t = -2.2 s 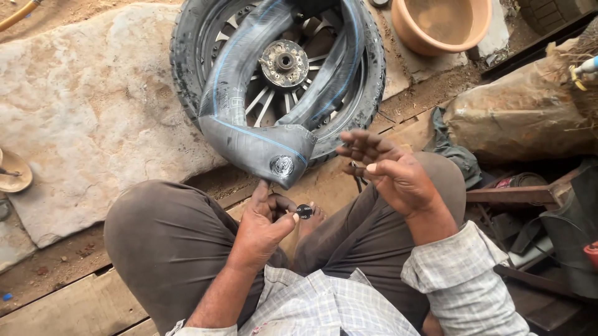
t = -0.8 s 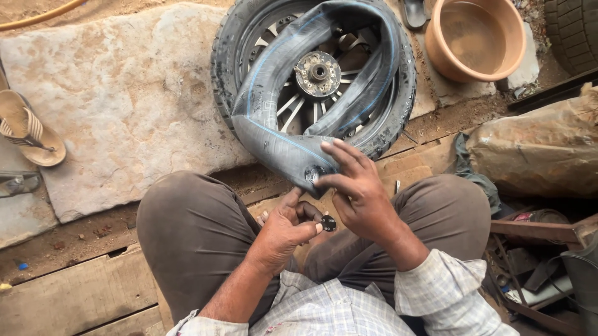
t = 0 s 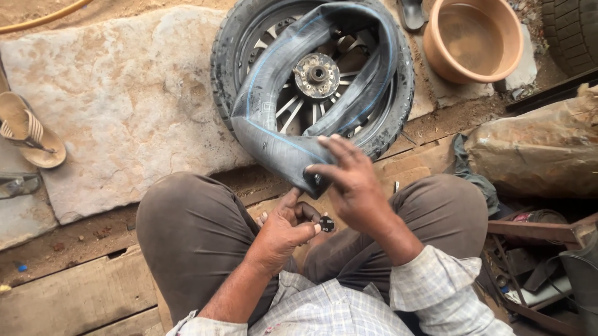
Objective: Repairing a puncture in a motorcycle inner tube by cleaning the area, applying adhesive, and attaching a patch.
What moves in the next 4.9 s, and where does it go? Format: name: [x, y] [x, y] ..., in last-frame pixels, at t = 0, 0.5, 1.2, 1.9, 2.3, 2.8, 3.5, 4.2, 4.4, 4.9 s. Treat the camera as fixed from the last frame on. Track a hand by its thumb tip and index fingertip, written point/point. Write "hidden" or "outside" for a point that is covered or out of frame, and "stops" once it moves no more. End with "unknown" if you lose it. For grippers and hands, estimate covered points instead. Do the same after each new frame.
round black rubber patch: [326, 224] [325, 224] [323, 221] [322, 223] [322, 222] [325, 221] [328, 218] [329, 214] [330, 212] [332, 210]
left hand: [319, 228]/[316, 186] [317, 229]/[314, 183] [317, 227]/[316, 188] [315, 228]/[313, 190] [314, 227]/[312, 190] [319, 226]/[313, 188] [319, 222]/[308, 183] [320, 220]/[312, 181] [320, 218]/[311, 178] [317, 214]/[313, 179]
right hand: [336, 179]/[315, 170] [338, 185]/[323, 185] [341, 187]/[323, 181] [382, 175]/[376, 171] [493, 174]/[489, 157] [479, 216]/[475, 200] [370, 223]/[364, 205] [339, 216]/[335, 206] [341, 212]/[336, 207] [344, 213]/[339, 203]

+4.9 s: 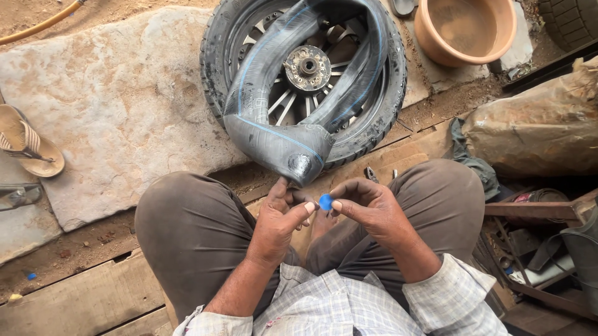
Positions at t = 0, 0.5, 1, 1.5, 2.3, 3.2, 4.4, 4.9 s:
grey inner tube with blue stripe: [260, 133] [261, 132] [259, 130] [260, 132] [260, 134] [263, 133] [260, 136] [248, 121]
round black rubber patch: [325, 203] [322, 206] [317, 204] [320, 203] [321, 203] [324, 206] [359, 160] [316, 107]
blue patch backing film: [325, 202] [322, 206] [317, 203] [320, 202] [323, 200] [325, 206] [363, 162] hidden
left hand: [310, 207]/[305, 173] [316, 208]/[308, 175] [314, 203]/[301, 171] [316, 205]/[304, 175] [312, 205]/[297, 189] [315, 209]/[322, 204] [288, 184]/[301, 196] [242, 159]/[256, 153]
right hand: [337, 204]/[332, 195] [335, 201]/[325, 200] [326, 205]/[318, 201] [326, 202]/[323, 204] [330, 199]/[323, 195] [329, 199]/[323, 198] [371, 162]/[366, 155] [318, 106]/[317, 101]

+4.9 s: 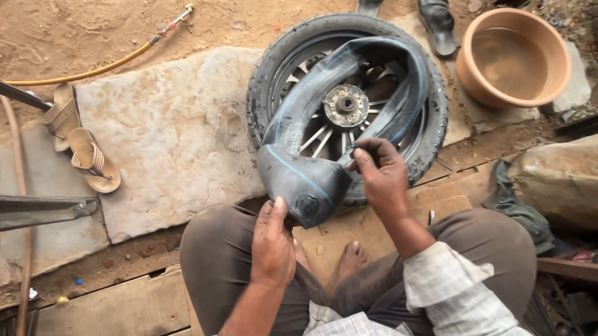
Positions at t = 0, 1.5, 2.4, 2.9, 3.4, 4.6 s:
grey inner tube with blue stripe: [288, 163] [282, 154] [277, 148] [279, 145] [281, 148] [283, 162]
round black rubber patch: [354, 152] [338, 141] [386, 169] [369, 193] [375, 188] [320, 223]
blue patch backing film: hidden [341, 141] [391, 168] [374, 188] [381, 182] [327, 220]
left hand: [279, 200]/[293, 194] [283, 198]/[298, 185] [275, 198]/[290, 183] [282, 197]/[294, 181] [283, 198]/[295, 184] [294, 211]/[304, 195]
right hand: [357, 151]/[356, 146] [342, 146]/[345, 140] [397, 174]/[394, 164] [381, 193]/[379, 184] [386, 188]/[385, 179] [331, 227]/[331, 219]

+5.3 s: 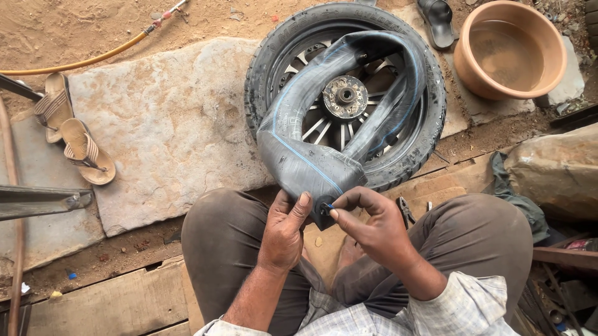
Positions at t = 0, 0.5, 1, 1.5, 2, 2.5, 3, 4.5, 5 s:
round black rubber patch: [324, 209] [336, 202] [329, 206] [324, 207] [319, 209] stops
blue patch backing film: [330, 206] [345, 198] [335, 202] [331, 203] [324, 210] [325, 205] [320, 204] [325, 204] [322, 209]
left hand: [303, 196]/[313, 182] [296, 192]/[306, 181] [298, 192]/[308, 180] [301, 194]/[309, 180] [299, 194]/[309, 181] [300, 194]/[308, 182] [314, 208]/[306, 187] [294, 186]/[305, 194] [294, 190]/[306, 187]
right hand: [334, 214]/[335, 209] [349, 206]/[348, 197] [340, 209]/[337, 202] [336, 211]/[334, 203] [330, 217]/[330, 211] [331, 213]/[332, 207] [325, 209]/[326, 206] [332, 209]/[333, 204] [327, 216]/[328, 208]

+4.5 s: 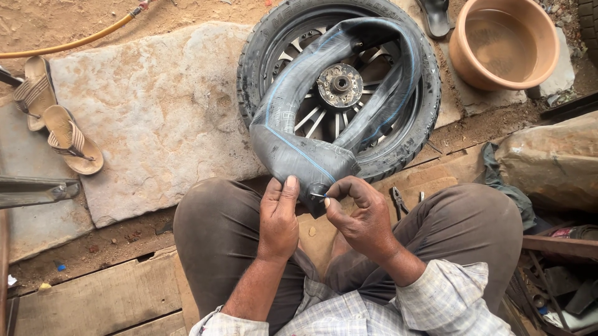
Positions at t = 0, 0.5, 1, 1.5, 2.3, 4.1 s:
grey inner tube with blue stripe: [282, 143] [283, 140] [284, 141] [285, 139] [283, 141] [416, 77]
blue patch backing film: [323, 197] [321, 206] [325, 208] [324, 208] [393, 159] [429, 113]
left hand: [291, 178]/[303, 187] [291, 182]/[304, 179] [292, 180]/[305, 177] [291, 182]/[305, 178] [289, 180]/[304, 176] [381, 29]/[398, 19]
right hand: [330, 202]/[331, 197] [325, 209]/[326, 201] [321, 205]/[325, 196] [322, 206]/[326, 196] [396, 157]/[402, 150] [436, 138]/[439, 120]

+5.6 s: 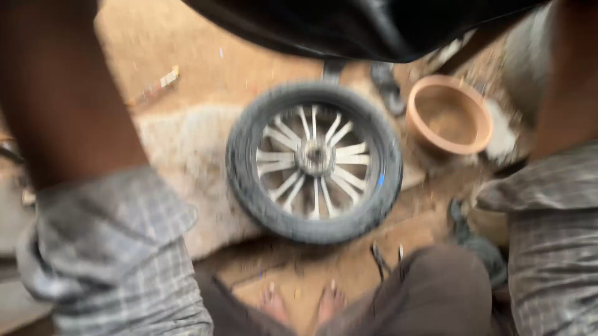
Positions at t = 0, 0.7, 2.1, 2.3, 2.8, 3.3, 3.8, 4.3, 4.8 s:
grey inner tube with blue stripe: [364, 26] [277, 189] [292, 208] [292, 193] stops
metal tire lever: hidden hidden hidden hidden hidden hidden [494, 188] [337, 192] [325, 203]
left hand: [214, 79]/[209, 75] [261, 195]/[260, 198] [284, 225]/[273, 204] [284, 216]/[275, 201] [291, 212]/[282, 200] [294, 225]/[281, 200] stops
right hand: [451, 70]/[451, 66] [333, 181]/[352, 165] [386, 155]/[387, 152] [512, 200]/[509, 199] [412, 312]/[410, 314] [427, 308]/[422, 311] [481, 181]/[478, 191] [321, 187]/[319, 189] [293, 204]/[294, 208]

